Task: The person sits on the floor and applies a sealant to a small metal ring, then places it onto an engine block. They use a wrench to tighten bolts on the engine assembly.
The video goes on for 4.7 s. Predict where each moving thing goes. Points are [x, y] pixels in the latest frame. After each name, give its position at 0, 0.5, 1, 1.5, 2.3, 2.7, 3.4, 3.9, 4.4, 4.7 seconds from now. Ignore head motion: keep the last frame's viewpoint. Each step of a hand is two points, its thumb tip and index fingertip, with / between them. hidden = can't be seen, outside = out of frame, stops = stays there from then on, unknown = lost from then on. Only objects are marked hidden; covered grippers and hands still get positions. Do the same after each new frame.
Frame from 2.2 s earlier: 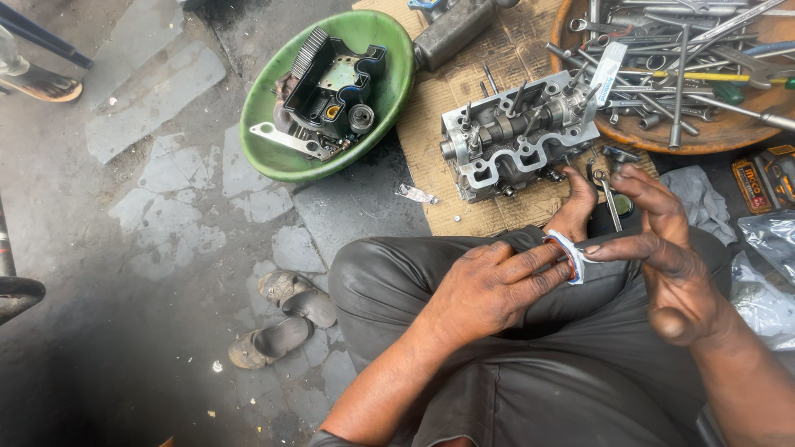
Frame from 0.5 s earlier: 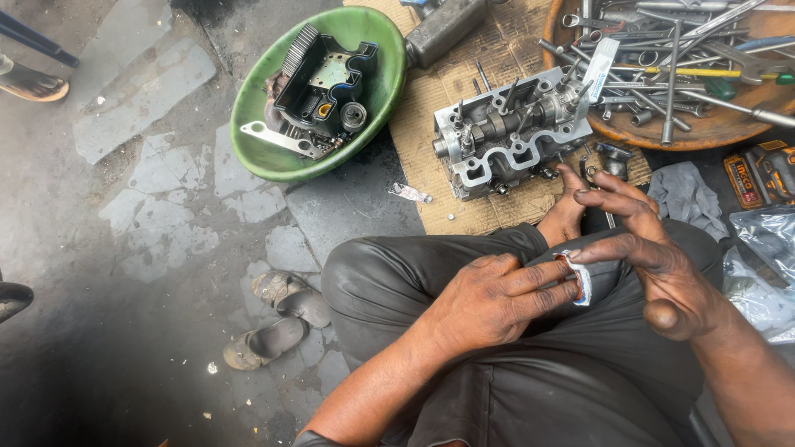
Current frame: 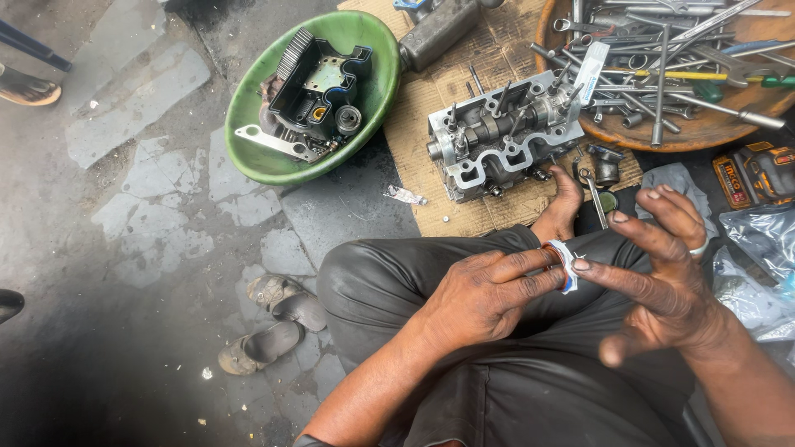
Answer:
small sealant-coated oil seal ring: [562, 267] [549, 251] [552, 253] [553, 252] [543, 239] [540, 235] [535, 235] [533, 232] stops
left hand: [531, 291]/[565, 276] [518, 281]/[553, 258] [524, 280]/[556, 262] [523, 279]/[555, 254] [513, 268]/[543, 233] [515, 266]/[539, 231] [512, 265]/[533, 230] [516, 252]/[529, 223] [512, 244]/[528, 223] [504, 242]/[524, 221]
right hand: [606, 369]/[580, 272] [595, 368]/[583, 285] [671, 286]/[563, 242] [631, 348]/[571, 264] [546, 328]/[557, 258] [573, 287]/[578, 257] [564, 283]/[553, 240] [548, 301]/[550, 250] [539, 301]/[547, 251] [537, 293]/[545, 249]

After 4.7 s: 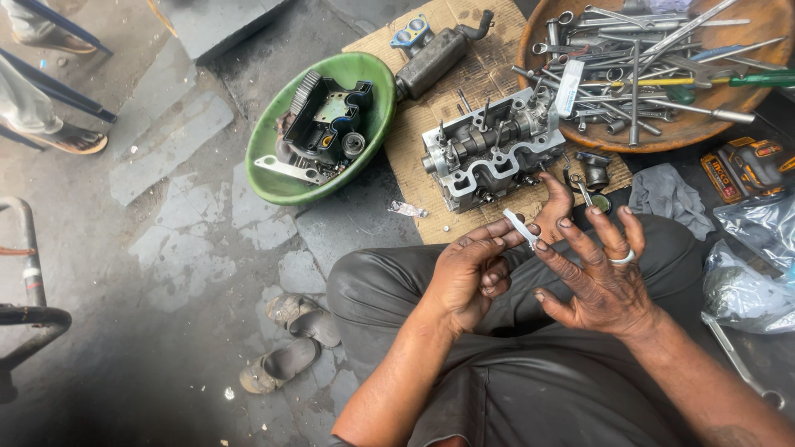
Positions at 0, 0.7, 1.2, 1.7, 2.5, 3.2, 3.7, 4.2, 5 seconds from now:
small sealant-coated oil seal ring: [520, 228] [523, 234] [566, 316] [597, 322] [589, 326] [583, 328] [577, 321] [566, 310] [416, 196]
left hand: [497, 242]/[516, 224] [470, 229]/[523, 226] [521, 322]/[558, 326] [560, 339]/[595, 334] [554, 337]/[579, 335] [549, 337]/[569, 336] [550, 333]/[568, 329] [534, 328]/[559, 318] [402, 210]/[417, 195]
right hand: [533, 292]/[535, 247] [541, 274]/[552, 229] [649, 289]/[612, 229] [728, 328]/[650, 298] [678, 363]/[610, 316] [722, 306]/[608, 314] [678, 308]/[576, 296] [659, 283]/[564, 279] [579, 188]/[548, 196]

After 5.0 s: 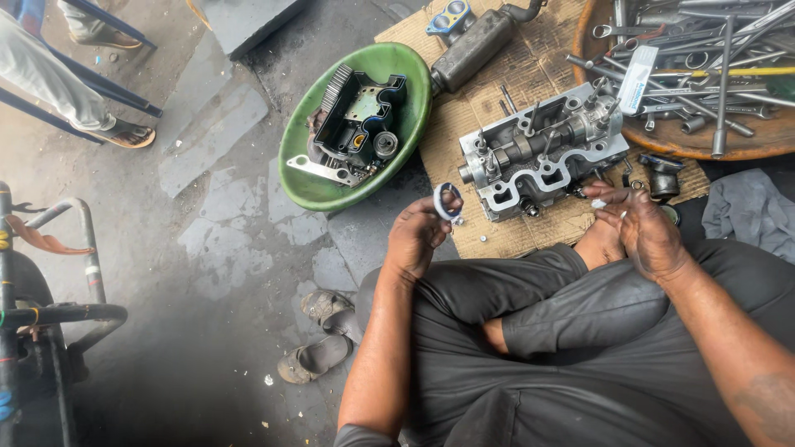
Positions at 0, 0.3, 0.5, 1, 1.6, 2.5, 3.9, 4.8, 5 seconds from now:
small sealant-coated oil seal ring: [448, 202] [451, 206] [461, 208] [494, 226] [510, 248] [507, 275] [458, 180] stops
left hand: [433, 218]/[449, 201] [428, 218]/[451, 207] [436, 225]/[458, 212] [482, 247]/[491, 230] [470, 237]/[478, 226] [470, 273]/[498, 274] [450, 188]/[451, 181] [456, 182]/[453, 178] [455, 182]/[453, 177]
right hand: [644, 192]/[604, 199] [615, 208]/[594, 205] [584, 226]/[582, 209] [523, 221]/[523, 186] [543, 227]/[517, 197] [564, 236]/[520, 205] [618, 189]/[615, 139] [625, 174]/[634, 123] [624, 173]/[635, 124]

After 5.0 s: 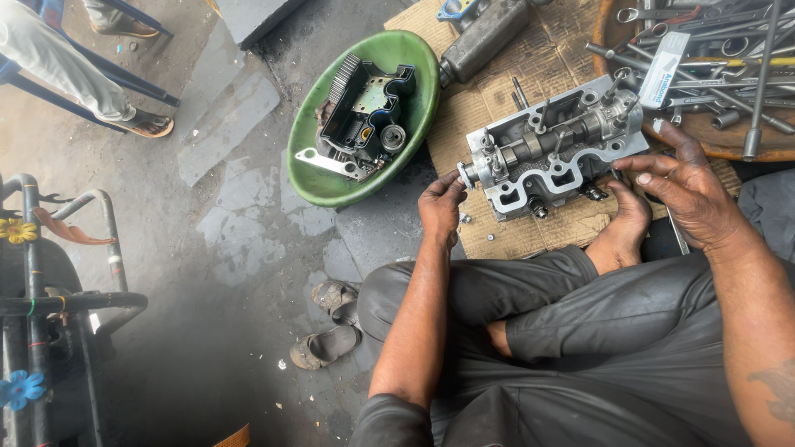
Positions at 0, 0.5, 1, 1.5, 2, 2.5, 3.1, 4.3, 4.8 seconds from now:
small sealant-coated oil seal ring: [465, 176] [468, 176] [471, 177] [471, 176] [473, 177] [476, 178] [483, 173] stops
left hand: [463, 180]/[461, 174] [464, 179]/[463, 173] [467, 181]/[465, 173] [469, 184]/[462, 170] [472, 188]/[466, 171] [472, 190]/[469, 173] [481, 184]/[476, 169] stops
right hand: [643, 180]/[659, 124] [648, 182]/[667, 121] [647, 193]/[666, 124] [641, 193]/[661, 127] [647, 189]/[669, 125] [654, 193]/[677, 133] [626, 197]/[667, 143] [616, 196]/[659, 137] [622, 195]/[678, 141]

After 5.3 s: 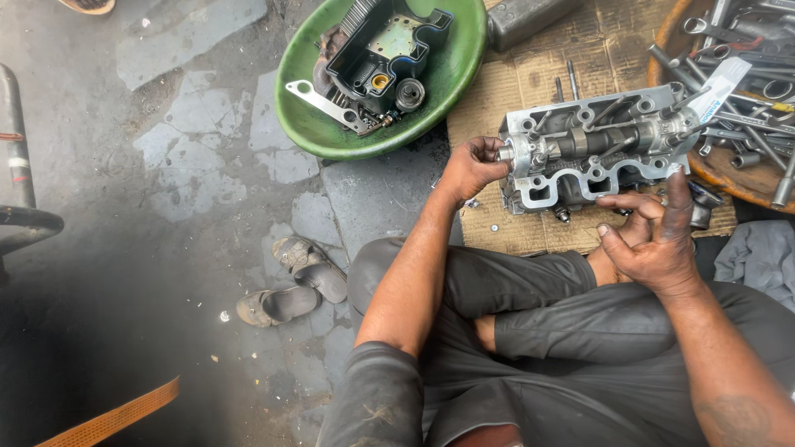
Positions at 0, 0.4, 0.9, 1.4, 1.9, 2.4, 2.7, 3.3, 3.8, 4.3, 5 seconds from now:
small sealant-coated oil seal ring: [511, 154] [515, 156] [519, 153] [520, 154] [521, 153] [522, 154] [524, 153] stops
right hand: [605, 226]/[676, 172] [564, 193]/[638, 149] [540, 170]/[626, 127] [538, 168]/[626, 128] [535, 169]/[617, 126] [540, 157]/[625, 114] [544, 148]/[618, 104] [541, 134]/[617, 90] [542, 135]/[622, 95] [544, 139]/[613, 90] [542, 136]/[612, 89]

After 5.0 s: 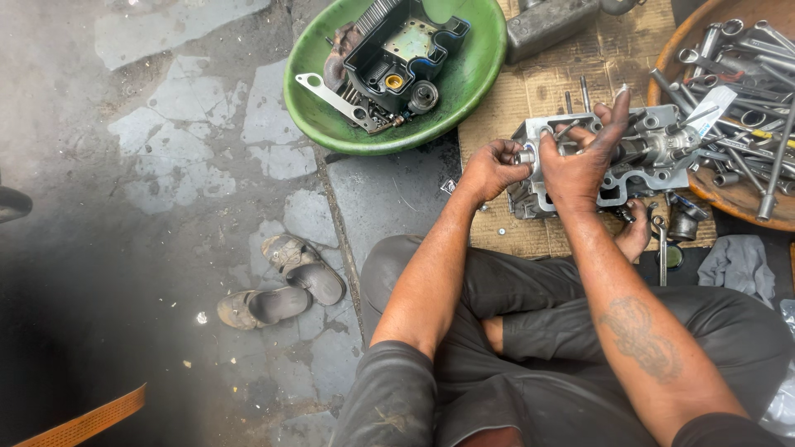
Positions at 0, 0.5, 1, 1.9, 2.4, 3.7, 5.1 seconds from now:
small sealant-coated oil seal ring: [529, 158] [529, 156] [525, 148] [529, 148] [528, 152] [548, 146] [548, 146]
left hand: [529, 170]/[519, 150] [528, 168]/[520, 148] [526, 161]/[520, 144] [527, 161]/[519, 143] [518, 160]/[512, 143] [685, 224]/[675, 221] [790, 250]/[756, 250]
right hand: [549, 139]/[624, 98] [554, 135]/[631, 92] [557, 132]/[635, 83] [561, 165]/[636, 120] [562, 162]/[639, 118] outside outside

